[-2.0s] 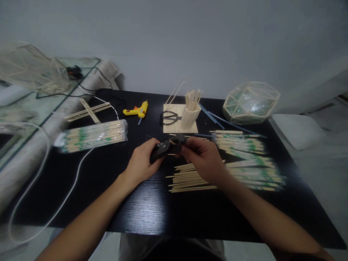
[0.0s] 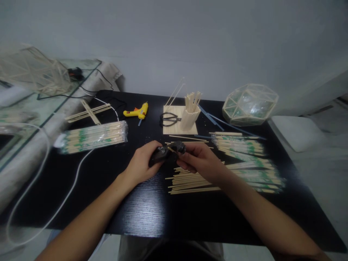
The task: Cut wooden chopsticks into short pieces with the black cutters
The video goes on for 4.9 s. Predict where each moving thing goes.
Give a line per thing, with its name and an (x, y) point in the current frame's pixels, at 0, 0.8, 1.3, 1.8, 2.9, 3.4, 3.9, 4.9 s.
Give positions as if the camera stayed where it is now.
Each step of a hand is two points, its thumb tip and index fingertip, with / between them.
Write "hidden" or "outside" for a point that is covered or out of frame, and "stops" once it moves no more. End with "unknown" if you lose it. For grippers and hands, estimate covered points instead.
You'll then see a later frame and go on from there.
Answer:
wooden chopstick: (173, 151) (172, 147) (173, 146) (173, 145) (203, 190) (203, 190) (202, 189) (201, 182)
left hand: (161, 158)/(164, 153) (157, 158)/(158, 160) (158, 157)/(157, 160) (159, 156)/(156, 160) (172, 163)/(170, 169) (172, 163)/(169, 169) (173, 163)/(166, 169) (169, 155)/(162, 163)
right hand: (176, 152)/(180, 164) (176, 150)/(176, 160) (176, 149)/(180, 160) (175, 147)/(179, 159) (179, 164)/(173, 150) (179, 163)/(173, 149) (179, 163)/(173, 149) (181, 161)/(173, 138)

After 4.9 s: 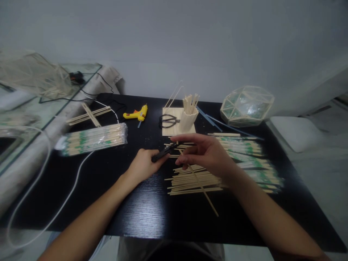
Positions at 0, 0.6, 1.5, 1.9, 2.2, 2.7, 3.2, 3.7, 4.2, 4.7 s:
black cutters: (165, 152) (165, 146) (161, 139) (163, 141) (164, 142) (166, 145) stops
wooden chopstick: (199, 182) (255, 136) (185, 140) (185, 139) (191, 164) (193, 166) stops
left hand: (168, 156)/(161, 164) (166, 152)/(158, 162) (161, 147)/(156, 154) (161, 149)/(157, 154) (160, 150)/(157, 147) (157, 152)/(155, 146) (156, 153)/(153, 152) stops
right hand: (179, 161)/(172, 139) (252, 114)/(258, 107) (175, 143)/(180, 139) (180, 140)/(177, 139) (176, 142)/(174, 143) (173, 144)/(173, 150) stops

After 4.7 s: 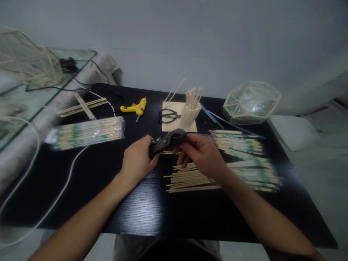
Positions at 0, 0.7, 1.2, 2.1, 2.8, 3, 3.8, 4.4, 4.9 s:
black cutters: (166, 141) (157, 134) (166, 141) (158, 136) (148, 126) (149, 126) (154, 131) stops
wooden chopstick: (197, 165) (181, 144) (181, 142) (179, 138) (191, 146) stops
wooden chopstick: hidden (176, 153) (176, 153) (176, 153) (176, 153) (176, 153) (176, 153) (172, 157) (171, 147)
left hand: (156, 149)/(152, 148) (159, 142)/(154, 149) (157, 149)/(155, 144) (161, 143)/(153, 152) (160, 137)/(152, 148) (160, 138)/(153, 147) (160, 142)/(155, 147) stops
right hand: (175, 140)/(176, 148) (175, 142)/(173, 143) (175, 141)/(175, 145) (178, 139)/(174, 136) (179, 143)/(173, 143) (174, 147)/(169, 148) (171, 153)/(172, 155) (176, 154)/(174, 156) (176, 148)/(171, 152)

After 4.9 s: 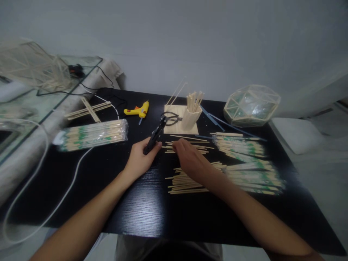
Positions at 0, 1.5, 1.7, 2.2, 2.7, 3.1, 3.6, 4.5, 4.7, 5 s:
black cutters: (156, 134) (165, 138) (165, 138) (165, 139) (165, 140) (154, 131) (155, 133) (156, 134) (155, 133) (146, 129)
wooden chopstick: (173, 148) (188, 145) (188, 145) (188, 144) (188, 144) (191, 147) (193, 146) (193, 146) (193, 146) hidden
wooden chopstick: hidden hidden hidden hidden hidden (178, 153) (178, 153) (180, 159) (190, 142) (188, 145)
left hand: (161, 144)/(157, 150) (154, 147)/(152, 142) (154, 147)/(152, 144) (155, 148)/(152, 147) (157, 148)/(153, 150) (159, 140)/(151, 151) (159, 141)/(154, 150) (160, 142)/(154, 150) (160, 142)/(155, 150) (158, 137)/(160, 144)
right hand: (177, 150)/(172, 154) (176, 144)/(171, 140) (176, 144)/(172, 141) (175, 143)/(171, 142) (175, 143)/(171, 140) (178, 147)/(175, 149) (177, 150)/(175, 150) (187, 162)/(183, 166) (188, 144)/(182, 146) (188, 146)/(173, 149)

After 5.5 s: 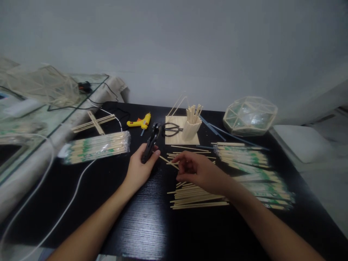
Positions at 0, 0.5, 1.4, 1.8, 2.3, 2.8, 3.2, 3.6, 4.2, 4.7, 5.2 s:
black cutters: (152, 142) (161, 154) (167, 155) (168, 157) (169, 157) (170, 156) (170, 157) stops
wooden chopstick: (172, 164) (174, 167) (183, 153) hidden hidden hidden hidden hidden (181, 160) (182, 160) (183, 157)
left hand: (160, 151)/(157, 151) (166, 160)/(164, 164) (163, 162)/(163, 160) (164, 164)/(164, 161) (164, 164)/(165, 160) (165, 164)/(164, 162) (162, 166)/(161, 166) (162, 166)/(158, 168) (162, 166)/(160, 169) stops
right hand: (176, 180)/(172, 165) (175, 170)/(171, 171) (180, 155)/(176, 155) (179, 154)/(179, 156) (180, 154)/(180, 159) (179, 155)/(180, 158) (178, 156)/(180, 159) (179, 156)/(180, 160) (179, 158)/(183, 166) (178, 158)/(185, 170) (179, 157)/(185, 170)

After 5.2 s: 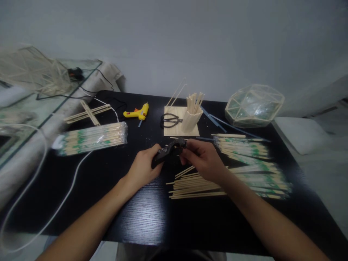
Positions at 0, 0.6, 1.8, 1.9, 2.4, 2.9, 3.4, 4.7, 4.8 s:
right hand: (178, 148)/(184, 161) (178, 147)/(180, 156) (178, 151)/(181, 162) (179, 152)/(178, 161) (179, 148)/(178, 158) (178, 148)/(179, 155) (177, 153)/(184, 162) (176, 147)/(178, 158) (175, 147)/(178, 158)

